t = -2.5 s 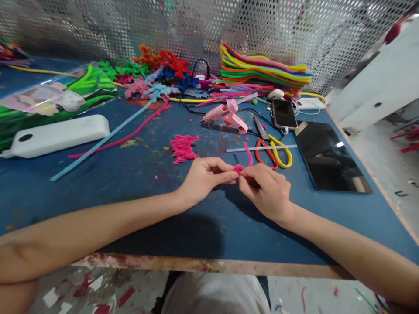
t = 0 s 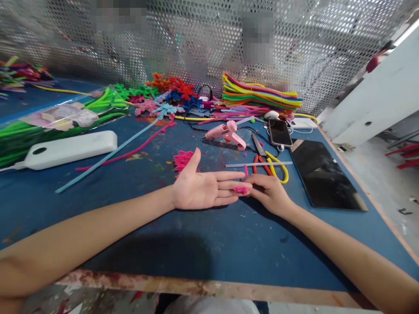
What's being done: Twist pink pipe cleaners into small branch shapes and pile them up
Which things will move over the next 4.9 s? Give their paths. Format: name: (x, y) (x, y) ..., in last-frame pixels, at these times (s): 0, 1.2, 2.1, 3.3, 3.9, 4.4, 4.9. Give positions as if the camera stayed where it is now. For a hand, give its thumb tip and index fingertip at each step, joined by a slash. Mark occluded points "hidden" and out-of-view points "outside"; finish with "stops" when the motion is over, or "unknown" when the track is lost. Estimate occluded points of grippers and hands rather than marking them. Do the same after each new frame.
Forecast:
twisted pink pipe cleaner: (242, 189) (234, 190) (242, 188) (240, 193) (243, 196) (242, 200) (243, 200)
left hand: (206, 151)/(245, 176) (236, 198)/(233, 178) (241, 195)/(239, 187) (240, 193)/(239, 191) (238, 193)/(239, 195) (238, 198)/(238, 201) (240, 199)/(240, 202)
right hand: (245, 189)/(242, 191) (240, 198)/(236, 199) (243, 192)/(245, 203) (244, 196)/(242, 191) (246, 192)/(242, 196) (242, 197)/(240, 200) (244, 192)/(250, 186)

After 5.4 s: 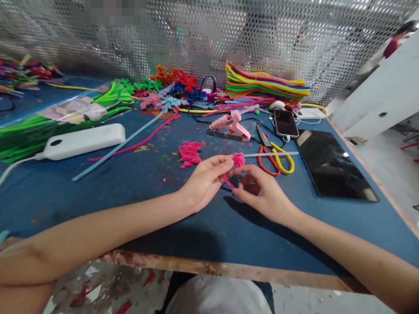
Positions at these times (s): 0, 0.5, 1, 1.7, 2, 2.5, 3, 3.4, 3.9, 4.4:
twisted pink pipe cleaner: (238, 160) (239, 160) (231, 163) (235, 177) (235, 179) (236, 179) (237, 187) (237, 180) stops
left hand: (235, 164)/(234, 164) (237, 167)/(228, 162) (235, 169)/(235, 158) (236, 173)/(236, 174) (236, 174)/(236, 173) (236, 179)/(239, 175) (239, 187)/(242, 184) (236, 179)/(236, 169) (236, 176)/(229, 163) (237, 177)/(220, 168)
right hand: (236, 188)/(235, 174) (233, 192)/(234, 202) (255, 167)/(256, 170) (248, 181)/(249, 185) (244, 184)/(241, 187) (249, 183)/(240, 184) (246, 199)/(241, 203) (247, 182)/(241, 184) (244, 180)/(242, 183) (240, 188)/(241, 184)

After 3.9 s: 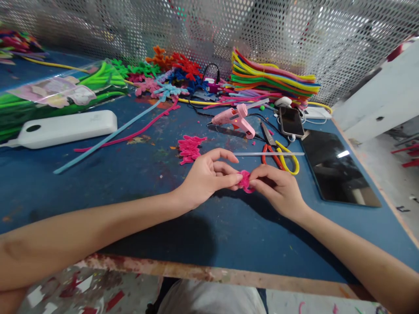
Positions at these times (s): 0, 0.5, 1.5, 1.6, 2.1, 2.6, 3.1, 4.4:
twisted pink pipe cleaner: (245, 181) (244, 182) (248, 195) (249, 195) (249, 194) (250, 195) (246, 191) (251, 181)
left hand: (244, 178)/(236, 163) (245, 180)/(226, 168) (245, 187)/(244, 175) (248, 186)/(247, 174) (249, 188)/(247, 176) (252, 187)/(248, 176) (254, 187)/(247, 181) (252, 188)/(242, 175)
right hand: (251, 182)/(249, 185) (247, 192)/(248, 187) (250, 186)/(248, 191) (251, 183)/(250, 187) (249, 182)/(250, 188) (252, 183)/(253, 187) (251, 180)/(254, 186) (276, 154)/(281, 160)

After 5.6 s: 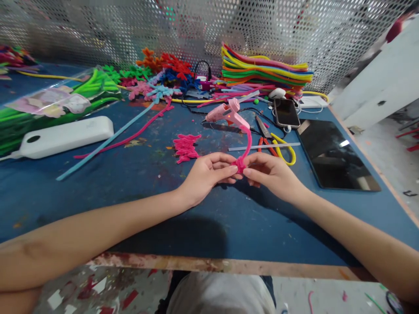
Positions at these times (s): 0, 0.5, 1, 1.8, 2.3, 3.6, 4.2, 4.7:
twisted pink pipe cleaner: (240, 165) (239, 169) (239, 170) (238, 174) (237, 168) (239, 170) (238, 168) (238, 174)
left hand: (239, 169)/(237, 163) (243, 175)/(239, 174) (239, 171)/(236, 171) (239, 170)/(240, 170) (239, 168)/(238, 162) (239, 172)/(227, 161) (240, 170)/(222, 159) (242, 175)/(226, 166)
right hand: (245, 171)/(242, 166) (243, 177)/(243, 175) (243, 169)/(243, 168) (241, 172)/(245, 174) (244, 170)/(248, 167) (244, 177)/(241, 177) (248, 170)/(247, 165) (246, 180)/(240, 181)

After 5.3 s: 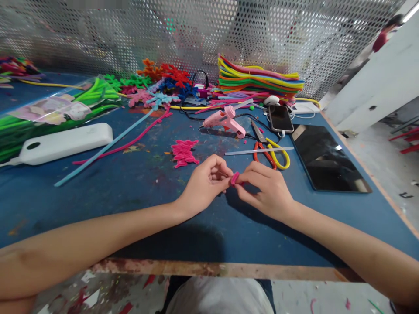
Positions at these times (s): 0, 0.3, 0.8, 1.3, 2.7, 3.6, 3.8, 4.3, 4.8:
twisted pink pipe cleaner: (235, 179) (237, 177) (238, 175) (236, 176) (246, 187) (229, 164) (229, 163) (230, 171) (234, 183)
left hand: (239, 180)/(225, 173) (237, 177)/(221, 169) (236, 177)/(229, 167) (234, 174)/(231, 165) (248, 191)/(249, 172) (228, 168)/(226, 155) (227, 165)/(227, 156) (229, 170)/(228, 161) (237, 183)/(237, 175)
right hand: (240, 186)/(235, 187) (244, 174)/(237, 169) (241, 178)/(238, 179) (246, 168)/(246, 171) (244, 158)/(249, 163) (254, 169)/(255, 161) (252, 184)/(244, 183) (248, 175)/(248, 166) (251, 181)/(250, 178)

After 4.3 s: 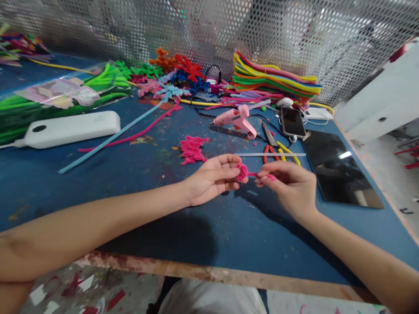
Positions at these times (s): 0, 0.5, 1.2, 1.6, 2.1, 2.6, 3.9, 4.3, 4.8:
twisted pink pipe cleaner: (243, 174) (247, 187) (245, 178) (245, 177) (245, 177) (249, 174) (254, 187) (252, 190) (250, 182)
left hand: (244, 173)/(241, 163) (251, 188)/(250, 178) (247, 187)/(244, 175) (242, 179)/(244, 174) (241, 180)/(245, 175) (243, 177)/(252, 173) (253, 187)/(252, 183) (253, 190)/(252, 185) (251, 185)/(251, 181)
right hand: (262, 180)/(264, 171) (266, 187)/(266, 184) (262, 196)/(263, 191) (249, 187)/(251, 190) (250, 184)/(252, 188) (251, 180)/(252, 183) (261, 185)/(250, 179) (256, 187)/(253, 190) (258, 179)/(255, 181)

